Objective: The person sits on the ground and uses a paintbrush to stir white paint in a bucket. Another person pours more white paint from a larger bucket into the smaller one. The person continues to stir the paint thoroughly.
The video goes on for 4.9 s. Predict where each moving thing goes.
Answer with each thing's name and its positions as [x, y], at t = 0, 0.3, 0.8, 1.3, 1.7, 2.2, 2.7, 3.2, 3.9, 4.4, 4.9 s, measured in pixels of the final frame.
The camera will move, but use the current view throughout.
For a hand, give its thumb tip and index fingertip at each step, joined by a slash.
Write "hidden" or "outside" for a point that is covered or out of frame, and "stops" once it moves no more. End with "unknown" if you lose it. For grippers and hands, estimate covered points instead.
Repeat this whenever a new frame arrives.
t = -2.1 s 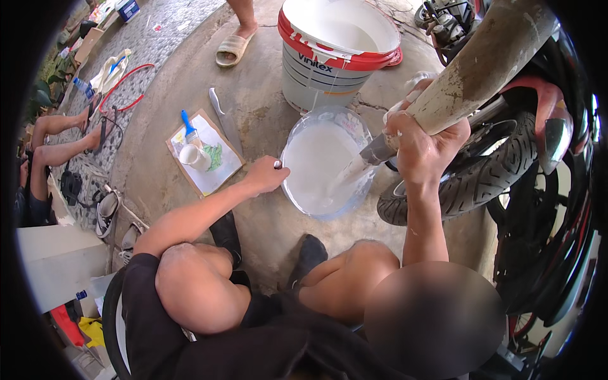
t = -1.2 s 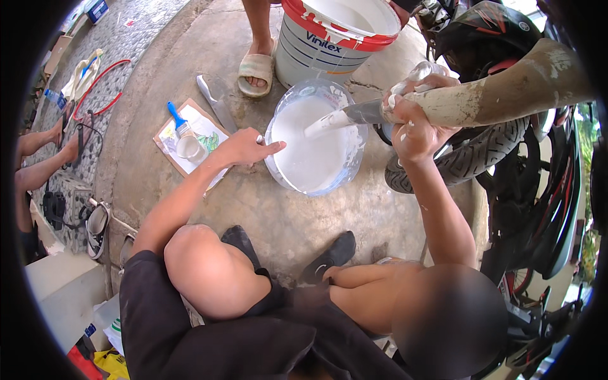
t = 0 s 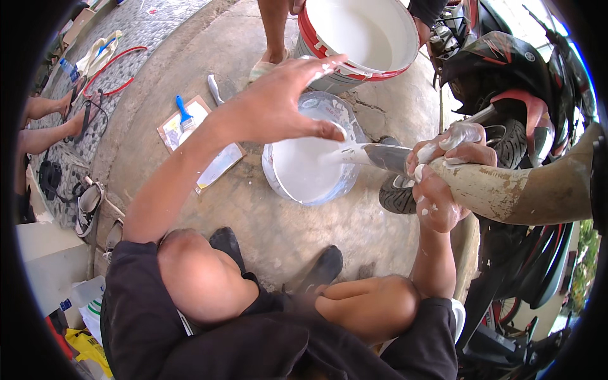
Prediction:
long paint-stained stirring pole: [427, 169] [435, 170] [432, 173] [431, 173] [440, 174] [426, 183] [426, 179] [427, 177] [427, 183] [425, 183] [424, 188]
blue-handled paintbrush: [186, 118] [186, 118] [186, 118] [186, 118] [186, 118] [186, 118] [184, 129] [216, 87] [293, 96] [300, 92] [300, 99]
left hand: [336, 133]/[344, 57] [297, 88]/[281, 68] [281, 86]/[276, 91] [292, 43]/[292, 56] [283, 42]/[288, 50] [177, 112]/[173, 98] [176, 125]/[182, 118] [200, 98]/[197, 85] [281, 101]/[279, 91] [290, 96]/[286, 88] [288, 104]/[285, 97]
right hand: [419, 173]/[433, 163] [437, 173]/[468, 156] [428, 179]/[459, 166] [430, 182]/[459, 165] [472, 183]/[491, 167] [463, 199]/[480, 183] [456, 189]/[472, 174] [455, 184]/[471, 170] [451, 193]/[467, 180] [448, 193]/[467, 181] [446, 207]/[469, 190]

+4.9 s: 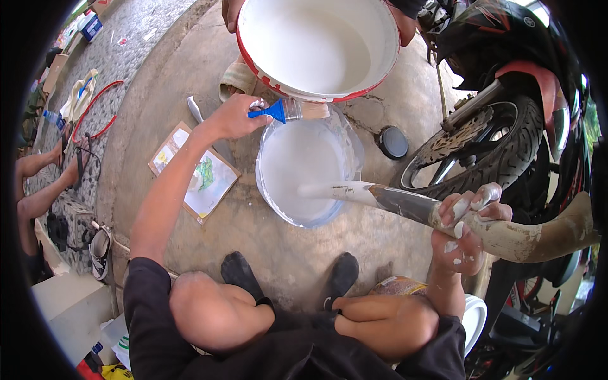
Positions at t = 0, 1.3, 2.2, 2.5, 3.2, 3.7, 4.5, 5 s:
blue-handled paintbrush: [282, 111] [282, 99] [276, 111] [279, 113] [281, 116] [285, 119] [283, 123] [282, 125]
right hand: [458, 234]/[485, 211] [453, 243]/[480, 223] [452, 242]/[481, 222] [451, 240]/[481, 223] [450, 252]/[479, 222] [456, 242]/[484, 222] stops

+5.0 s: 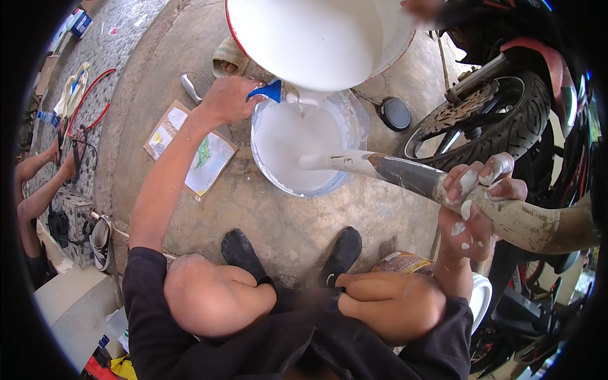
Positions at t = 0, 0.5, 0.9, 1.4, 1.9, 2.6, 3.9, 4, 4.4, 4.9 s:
blue-handled paintbrush: [277, 92] [278, 92] [278, 92] [276, 95] [274, 95] [276, 90] [289, 86] [293, 86] [301, 77] [309, 89]
left hand: [262, 99]/[258, 88] [260, 98]/[260, 87] [260, 98]/[260, 86] [257, 101]/[257, 90] [257, 102]/[257, 89] [254, 99]/[258, 85] [270, 91]/[271, 79] [274, 90]/[275, 77] [281, 83]/[281, 70] [289, 98]/[286, 86]
right hand: [465, 215]/[495, 191] [465, 228]/[495, 194] [467, 213]/[497, 190] [468, 214]/[498, 193] [468, 219]/[498, 189] [467, 211]/[497, 185] stops

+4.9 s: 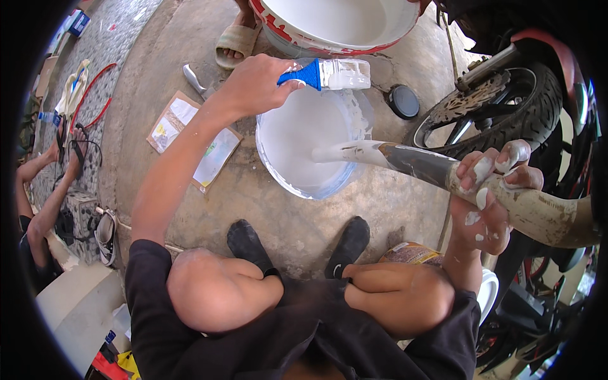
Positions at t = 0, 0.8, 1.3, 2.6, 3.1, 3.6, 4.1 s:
long paint-stained stirring pole: [450, 174] [438, 124] [439, 136] [435, 151] [421, 119] [423, 132] [421, 148]
blue-handled paintbrush: [316, 75] [268, 112] [278, 122] [270, 129] [263, 125] [255, 130] [265, 123]
left hand: [296, 85]/[293, 72] [252, 122]/[245, 115] [253, 136]/[255, 135] [242, 144]/[246, 135] [242, 137]/[246, 122] [245, 138]/[243, 123] [250, 135]/[244, 117]
right hand: [483, 207]/[514, 179] [481, 136]/[508, 102] [483, 157]/[514, 117] [471, 160]/[499, 141] [455, 152]/[494, 115] [460, 138]/[490, 92] [472, 169]/[506, 125]

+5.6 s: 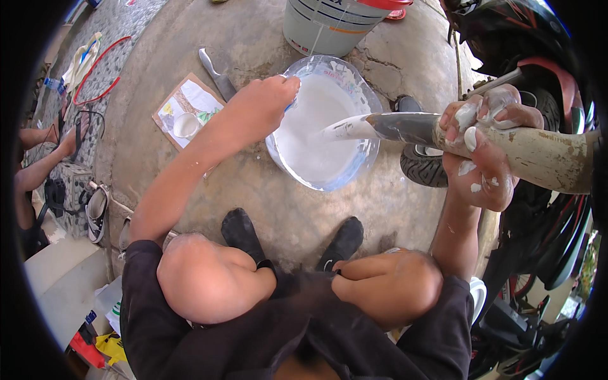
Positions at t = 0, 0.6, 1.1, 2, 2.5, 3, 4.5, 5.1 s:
long paint-stained stirring pole: [439, 129] [478, 158] [461, 141] [463, 139] [463, 141] [462, 143] [437, 135] [415, 123]
blue-handled paintbrush: [289, 104] [316, 115] [314, 97] [314, 133] [321, 115] [315, 118] hidden hidden
left hand: [288, 103]/[292, 95] [305, 102]/[311, 92] [301, 89]/[309, 82] [308, 117]/[313, 111] [310, 110]/[314, 105] [307, 110]/[312, 106] [290, 86]/[296, 77] [294, 84]/[301, 76]
right hand: [482, 149]/[507, 113] [514, 196]/[538, 159] [497, 170]/[522, 140] [503, 167]/[526, 135] [503, 170]/[527, 136] [494, 169]/[518, 137] [482, 150]/[510, 114] [449, 139]/[486, 107]

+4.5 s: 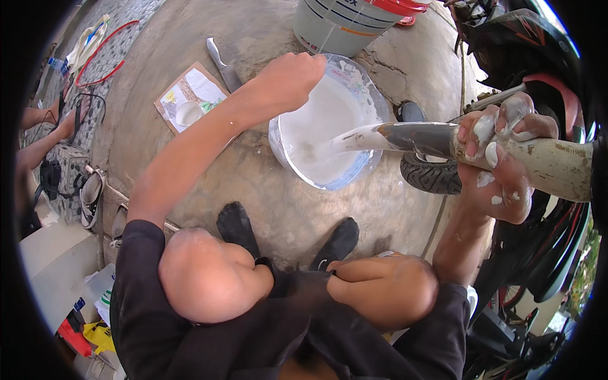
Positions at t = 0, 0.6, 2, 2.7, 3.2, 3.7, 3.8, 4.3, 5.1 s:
long paint-stained stirring pole: [453, 142] [435, 127] [443, 132] [440, 138] [442, 117] [464, 121] [455, 116] [441, 125] [443, 152]
left hand: [301, 80]/[308, 73] [304, 79]/[313, 72] [301, 85]/[308, 77] [318, 98]/[325, 85] [300, 89]/[309, 78] stops
right hand: [494, 160]/[523, 128] [466, 146]/[502, 119] [497, 144]/[513, 110] [496, 155]/[504, 125] [478, 138]/[515, 122] [495, 153]/[526, 125] [480, 145]/[519, 123] [464, 150]/[501, 133] [484, 175]/[516, 148]

